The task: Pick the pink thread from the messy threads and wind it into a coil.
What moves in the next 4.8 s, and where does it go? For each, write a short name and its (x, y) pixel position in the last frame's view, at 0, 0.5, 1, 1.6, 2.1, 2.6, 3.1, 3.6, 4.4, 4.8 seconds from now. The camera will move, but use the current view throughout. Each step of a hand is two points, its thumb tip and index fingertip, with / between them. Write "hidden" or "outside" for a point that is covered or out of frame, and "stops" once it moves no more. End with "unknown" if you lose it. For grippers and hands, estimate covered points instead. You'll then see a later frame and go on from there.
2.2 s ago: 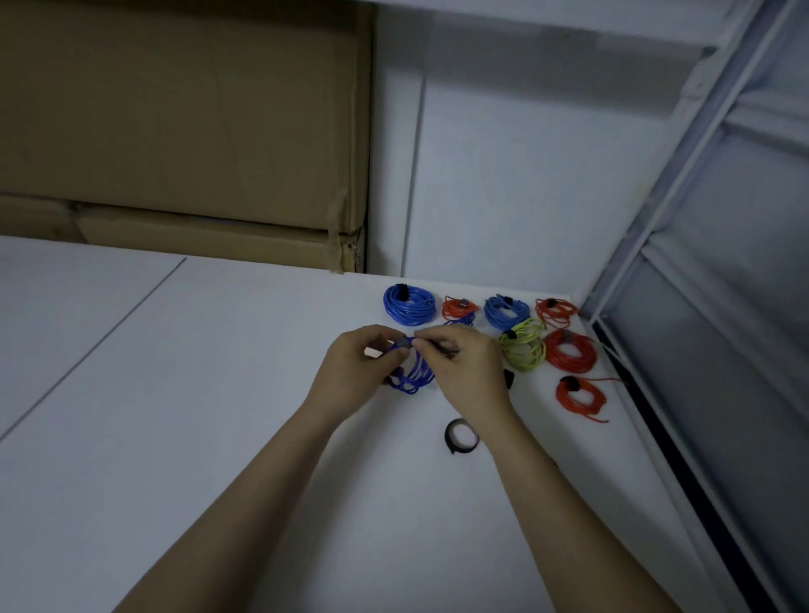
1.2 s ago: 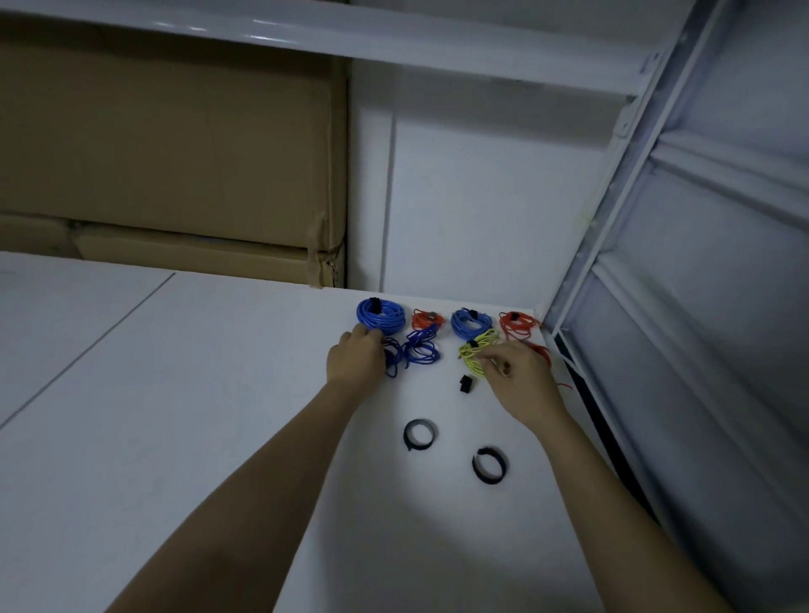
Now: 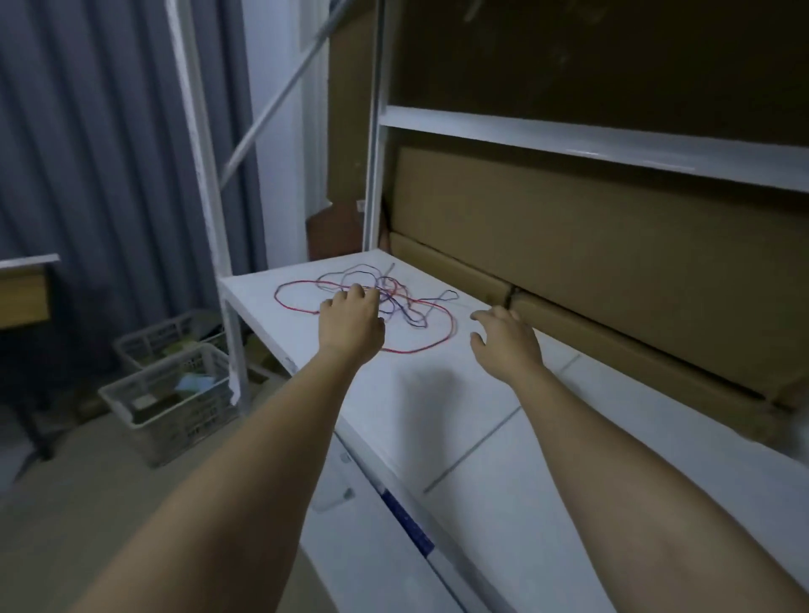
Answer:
pink thread: (379, 288) (379, 288) (367, 244) (381, 236) (393, 233) (391, 221) (382, 216) (373, 212) (377, 221) (377, 219)
left hand: (378, 313)/(372, 293) (280, 247)/(276, 235) (321, 237)/(320, 229) (344, 233)/(344, 235) (356, 210)/(369, 209) (366, 194)/(367, 200) (352, 177)/(355, 181) stops
right hand: (476, 329)/(474, 311) (374, 269)/(380, 265) (378, 240)/(376, 243) (388, 222)/(385, 217) (378, 227)/(369, 218) (374, 216)/(367, 209) (353, 224)/(352, 225) (348, 211)/(350, 209) (355, 232)/(347, 242) (357, 217)/(363, 227)

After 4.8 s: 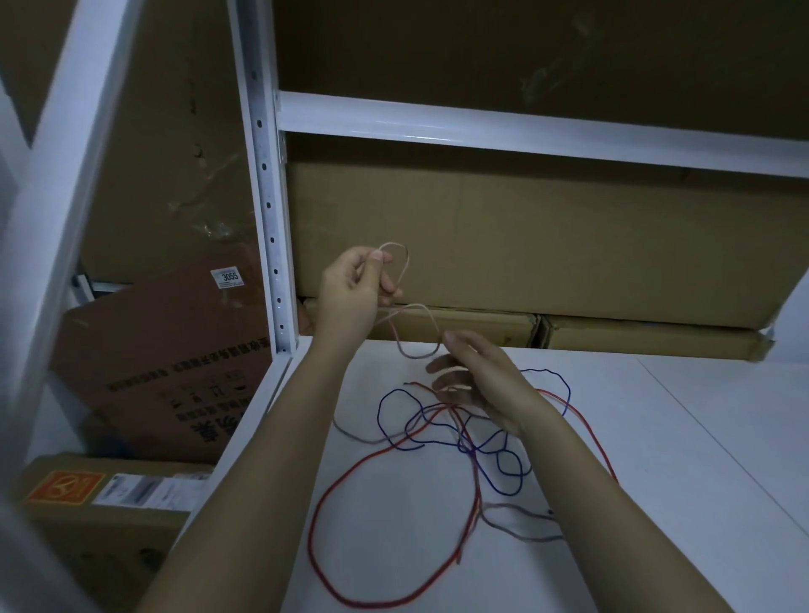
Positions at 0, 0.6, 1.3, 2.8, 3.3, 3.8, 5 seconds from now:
pink thread: (398, 311) (391, 305) (398, 294) (380, 316) (391, 325) (418, 322) (382, 325)
left hand: (373, 254)/(391, 259) (348, 250)/(367, 259) (356, 233)/(369, 240) (366, 286)/(385, 295) (386, 304)/(388, 312) (400, 319)/(409, 351) (384, 305)/(399, 309)
right hand: (440, 336)/(432, 342) (438, 330)/(423, 325) (453, 334)/(442, 335) (389, 325)/(374, 334) (428, 355)/(420, 360) (441, 304)/(436, 306) (401, 387)/(404, 389)

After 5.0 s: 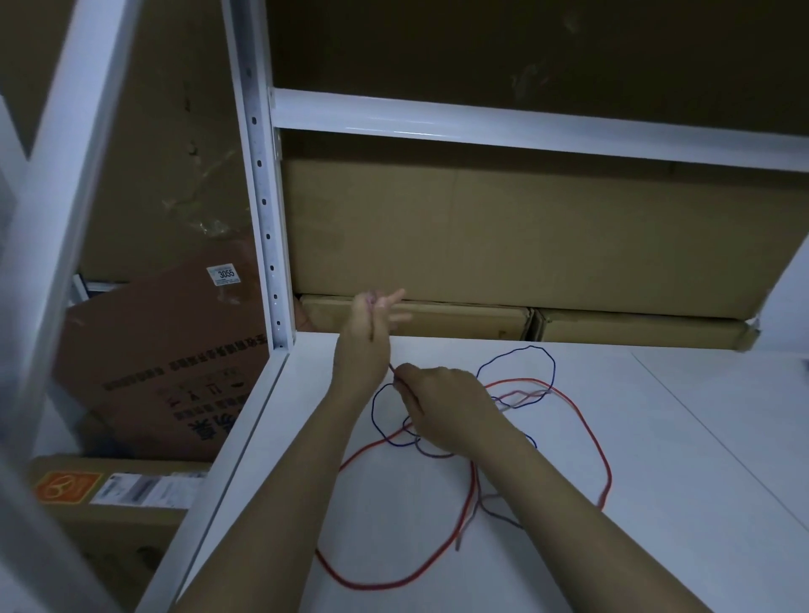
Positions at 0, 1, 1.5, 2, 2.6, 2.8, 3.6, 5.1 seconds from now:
pink thread: (378, 316) (412, 332) (408, 332) (424, 345) (433, 337) (409, 311) (363, 315) (393, 288)
left hand: (380, 297)/(394, 300) (397, 321)/(410, 345) (388, 308)/(411, 330) (408, 307)/(426, 338) (423, 298)/(437, 328) (392, 278)/(404, 298) (359, 291)/(374, 301) (379, 258)/(386, 285)
right hand: (397, 376)/(401, 379) (455, 314)/(437, 328) (432, 303)/(414, 314) (434, 309)/(430, 335) (449, 301)/(441, 332) (452, 332)/(445, 333) (406, 388)/(397, 375) (460, 273)/(468, 298)

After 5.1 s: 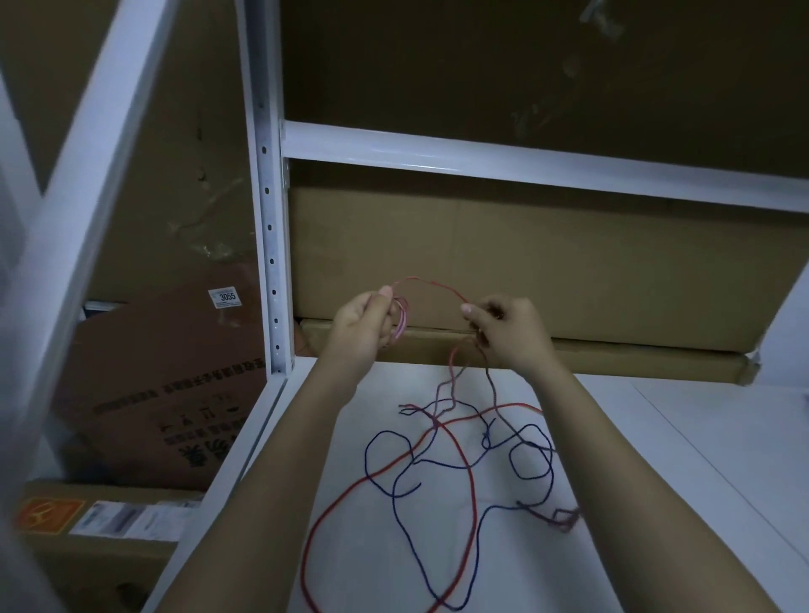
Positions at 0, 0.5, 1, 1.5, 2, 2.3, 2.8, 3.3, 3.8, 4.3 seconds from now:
pink thread: (397, 317) (398, 331) (374, 336) (408, 377) (403, 400) (412, 407) (363, 344) (437, 418) (425, 404) (343, 349)
left hand: (384, 288)/(391, 316) (378, 298)/(386, 322) (371, 319)/(388, 318) (415, 384)/(408, 368) (407, 393)/(407, 405) (407, 376)/(413, 409) (367, 334)/(387, 352) (441, 406)/(423, 438) (410, 371)/(420, 406) (345, 336)/(362, 349)
right hand: (464, 303)/(471, 328) (466, 307)/(461, 306) (421, 400)/(404, 384) (440, 423)/(435, 420) (440, 414)/(440, 389) (432, 366)/(421, 371) (409, 444)/(394, 450) (451, 406)/(445, 405) (437, 395)/(426, 402) (411, 463)/(407, 460)

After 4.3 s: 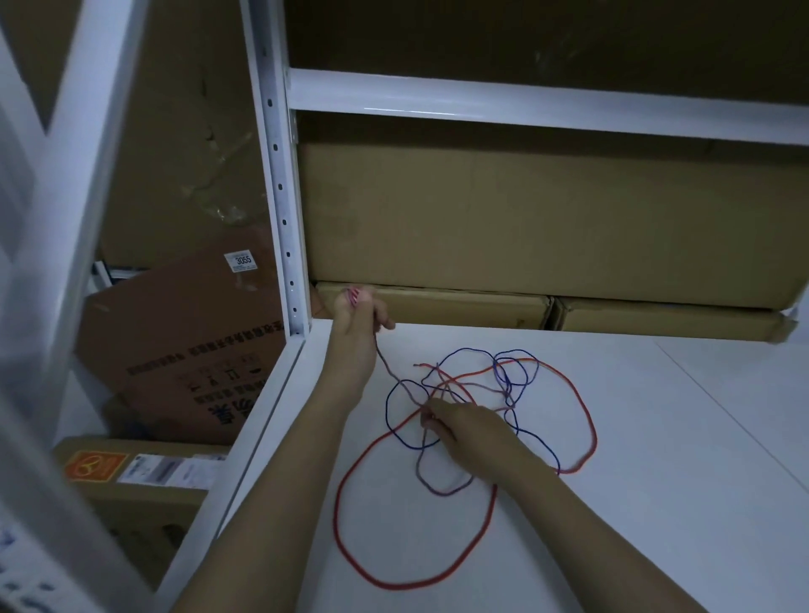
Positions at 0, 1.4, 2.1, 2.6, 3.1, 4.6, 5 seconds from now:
pink thread: (358, 306) (437, 349) (423, 280) (434, 241) (442, 241) (456, 347) (456, 342)
loose dark blue thread: (480, 392) (480, 392) (492, 390) (507, 369) (480, 416) stops
left hand: (359, 292)/(376, 304) (429, 309)/(431, 354) (405, 242)/(406, 286) (412, 198)/(419, 242) (420, 196)/(430, 240) (445, 310)/(449, 360) (440, 309)/(446, 341)
right hand: (427, 416)/(423, 413) (485, 350)/(482, 346) (570, 268)/(539, 246) (549, 189)/(535, 174) (526, 231)/(512, 224) (478, 307)/(475, 313) (478, 312)/(476, 317)

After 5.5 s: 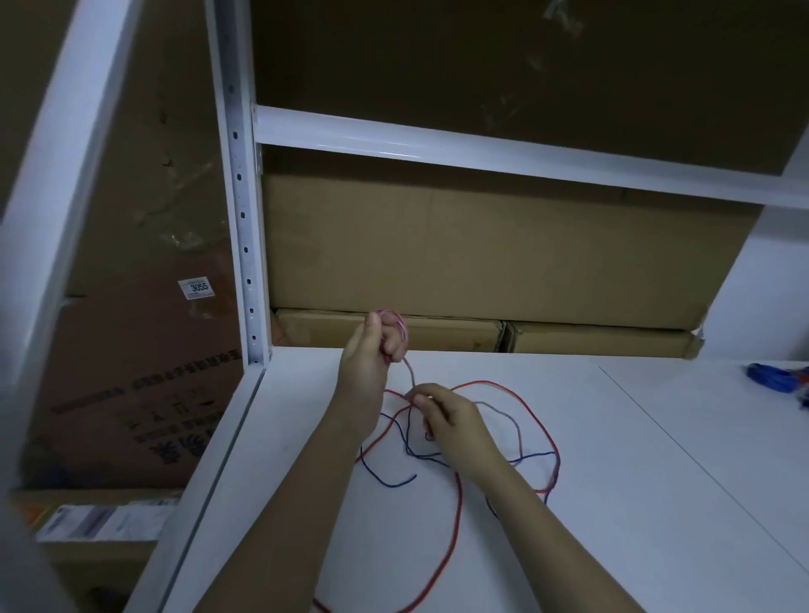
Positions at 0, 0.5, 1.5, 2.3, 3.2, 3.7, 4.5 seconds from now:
pink thread: (393, 334) (387, 360) (413, 404) (385, 361) (389, 358) (394, 369) (412, 383)
left hand: (371, 313)/(394, 330) (402, 366)/(398, 371) (410, 375)/(401, 421) (366, 334)/(383, 351) (398, 350)/(401, 364) (407, 375)/(401, 374) (417, 368)/(406, 402)
right hand: (419, 393)/(405, 399) (414, 416)/(404, 413) (431, 369)/(437, 380) (471, 375)/(460, 378) (430, 435)/(421, 412) (417, 443)/(410, 445) (451, 390)/(444, 397)

